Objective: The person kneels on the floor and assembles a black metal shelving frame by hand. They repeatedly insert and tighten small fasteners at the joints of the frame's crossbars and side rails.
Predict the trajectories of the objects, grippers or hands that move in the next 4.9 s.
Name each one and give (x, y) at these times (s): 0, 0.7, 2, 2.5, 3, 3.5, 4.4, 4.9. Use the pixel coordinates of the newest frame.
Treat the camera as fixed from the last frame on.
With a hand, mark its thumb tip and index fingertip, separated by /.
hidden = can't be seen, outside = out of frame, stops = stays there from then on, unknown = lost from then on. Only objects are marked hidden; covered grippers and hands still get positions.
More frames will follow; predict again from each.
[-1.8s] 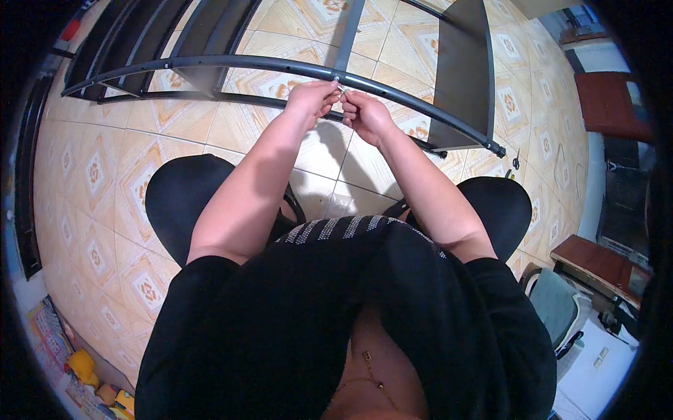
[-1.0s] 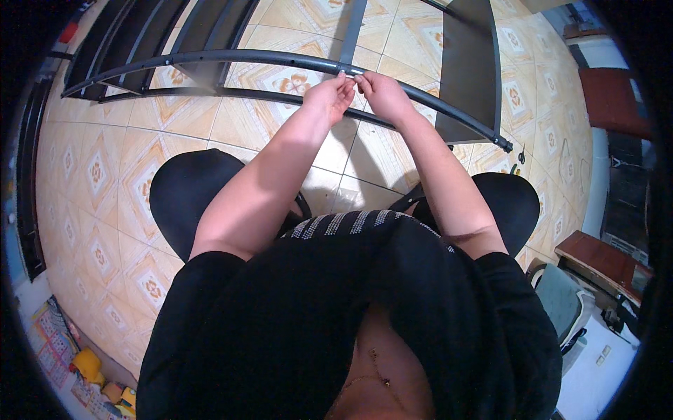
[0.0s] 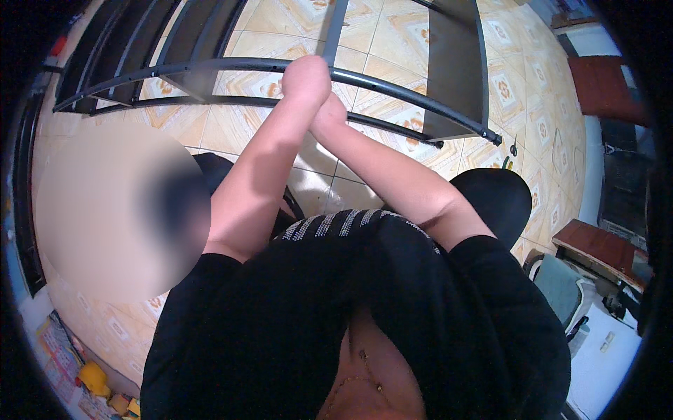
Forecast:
left hand: (324, 78)/(317, 77) (325, 79)/(323, 96) (314, 74)/(320, 74) (314, 76)/(310, 87) (317, 74)/(319, 89) (324, 79)/(321, 82) (326, 76)/(315, 64) (325, 77)/(321, 65)
right hand: (301, 97)/(305, 101) (338, 73)/(341, 71) (329, 84)/(328, 79) (327, 88)/(329, 86) (334, 74)/(329, 70) (335, 69)/(328, 60) (335, 71)/(338, 65) (345, 71)/(349, 65)

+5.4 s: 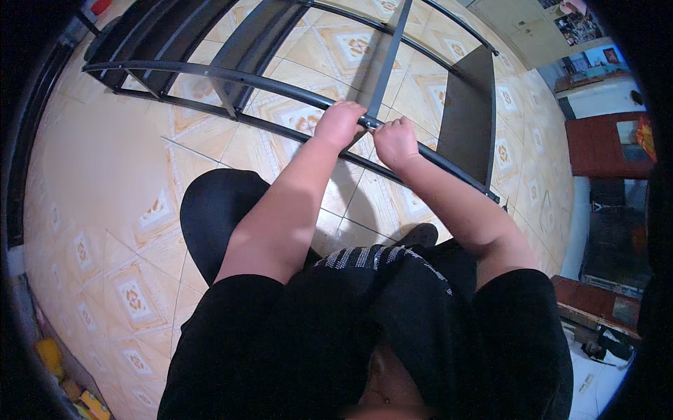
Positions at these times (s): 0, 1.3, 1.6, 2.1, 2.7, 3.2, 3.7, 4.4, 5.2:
small silver hex key: hidden (333, 205) (324, 212) (357, 159) (363, 129) (360, 128) hidden hidden hidden
left hand: (361, 129)/(365, 111) (295, 116)/(286, 98) (299, 121)/(290, 102) (342, 116)/(331, 104) (338, 120)/(328, 114) (347, 149)/(336, 147) (383, 158)/(383, 163) (371, 126)/(368, 136) (370, 128)/(372, 124)
right hand: (377, 134)/(387, 138) (346, 196)/(347, 195) (327, 209)/(325, 206) (357, 159)/(355, 163) (361, 131)/(365, 137) (361, 126)/(365, 137) (364, 130)/(377, 136) (359, 133)/(379, 125) (360, 128)/(374, 128)

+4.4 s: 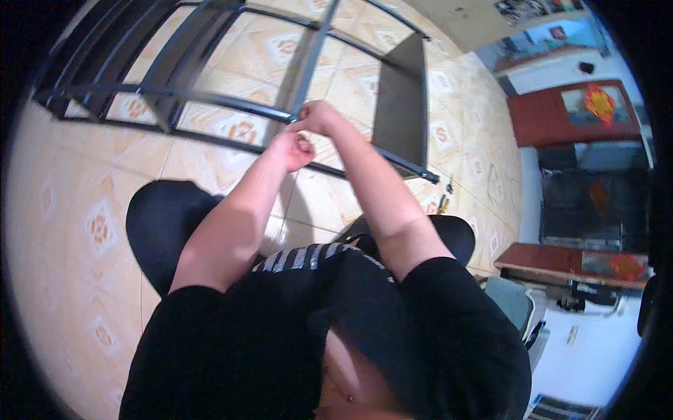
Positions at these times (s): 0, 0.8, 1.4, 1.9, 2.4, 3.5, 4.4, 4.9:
left hand: (300, 124)/(297, 135) (300, 126)/(301, 122) (290, 124)/(293, 122) (282, 118)/(281, 128) (281, 116)/(275, 124) (124, 278)/(132, 273) (189, 274)/(189, 281) (205, 277)/(205, 282)
right hand: (288, 132)/(307, 122) (289, 128)/(303, 126) (288, 128)/(301, 123) (283, 125)/(299, 119) (281, 124)/(300, 122) (287, 151)/(287, 134) (289, 223)/(291, 222) (228, 179)/(233, 181)

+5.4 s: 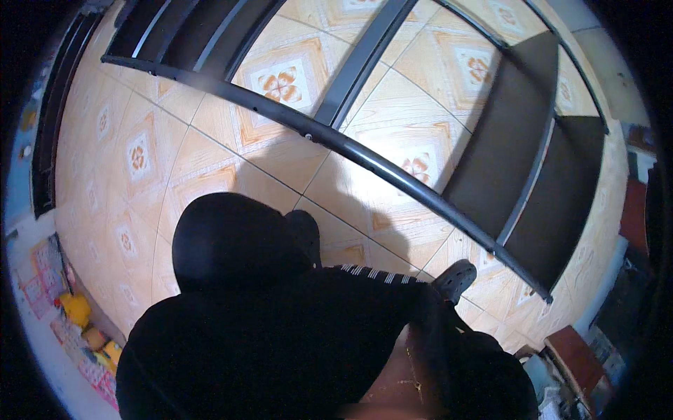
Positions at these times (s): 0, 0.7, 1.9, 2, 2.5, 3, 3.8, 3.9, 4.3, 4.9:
small silver hex key: hidden (287, 270) (317, 121) (316, 119) (312, 121) (321, 123) hidden hidden hidden hidden
small silver bolt: (308, 136) (308, 136) (308, 136) (308, 135) (306, 140) (304, 141) (292, 145) (289, 148) (298, 137) (303, 142)
left hand: (300, 283)/(297, 283) (122, 249)/(120, 224) (310, 130)/(312, 122) (310, 128)/(312, 122) (305, 133)/(308, 125) (312, 131)/(317, 124) (315, 127)/(317, 123) (315, 119)/(318, 119) (324, 113)/(325, 113) (328, 115)/(329, 109)
right hand: (371, 241)/(376, 247) (281, 291)/(291, 275) (326, 251)/(339, 231) (328, 255)/(340, 234) (337, 257)/(350, 237) (327, 254)/(338, 236) (328, 135)/(326, 129) (328, 130)/(330, 127) (329, 127)/(333, 119) (329, 114)/(322, 103)

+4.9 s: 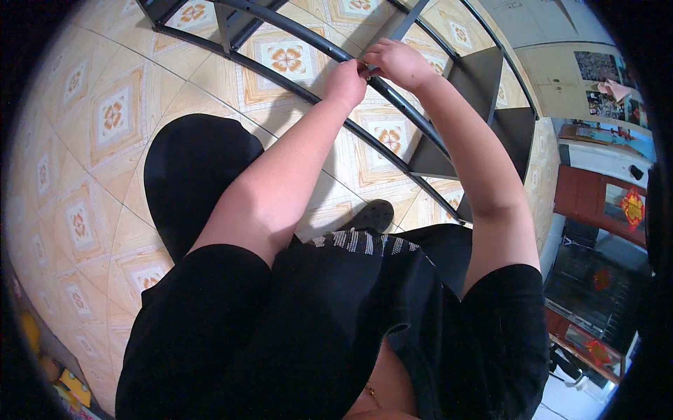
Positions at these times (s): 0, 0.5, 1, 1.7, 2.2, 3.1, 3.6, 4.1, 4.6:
left hand: (366, 73)/(363, 71) (353, 79)/(352, 86) (354, 76)/(356, 86) (366, 70)/(362, 73) (369, 76)/(364, 75) (358, 69)/(355, 80) (369, 74)/(364, 82) (367, 76)/(356, 86) (365, 76)/(352, 79)
right hand: (375, 70)/(371, 62) (371, 88)/(379, 91) (362, 75)/(354, 80) (380, 75)/(376, 79) (384, 71)/(384, 68) (353, 78)/(348, 89) (354, 80)/(349, 94) (381, 85)/(382, 90) (369, 76)/(364, 76)

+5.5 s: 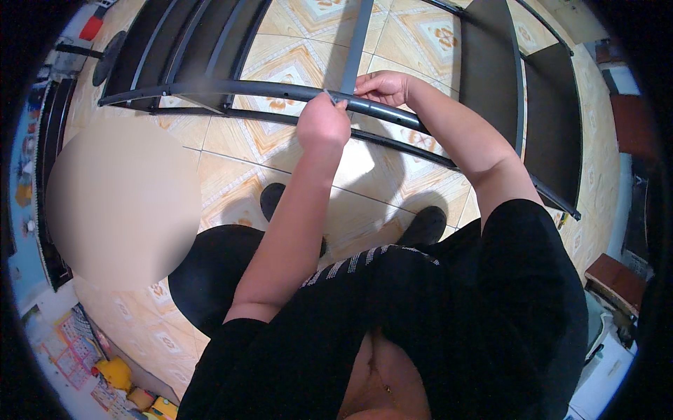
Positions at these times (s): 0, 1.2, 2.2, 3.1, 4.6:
left hand: (343, 103)/(332, 108) (343, 106)/(330, 106) (343, 105)/(331, 107) (342, 106)/(330, 107) (339, 117)/(338, 115)
right hand: (351, 85)/(347, 91) (349, 92)/(343, 98) (349, 91)/(346, 101) (345, 95)/(342, 100) (365, 116)/(368, 112)

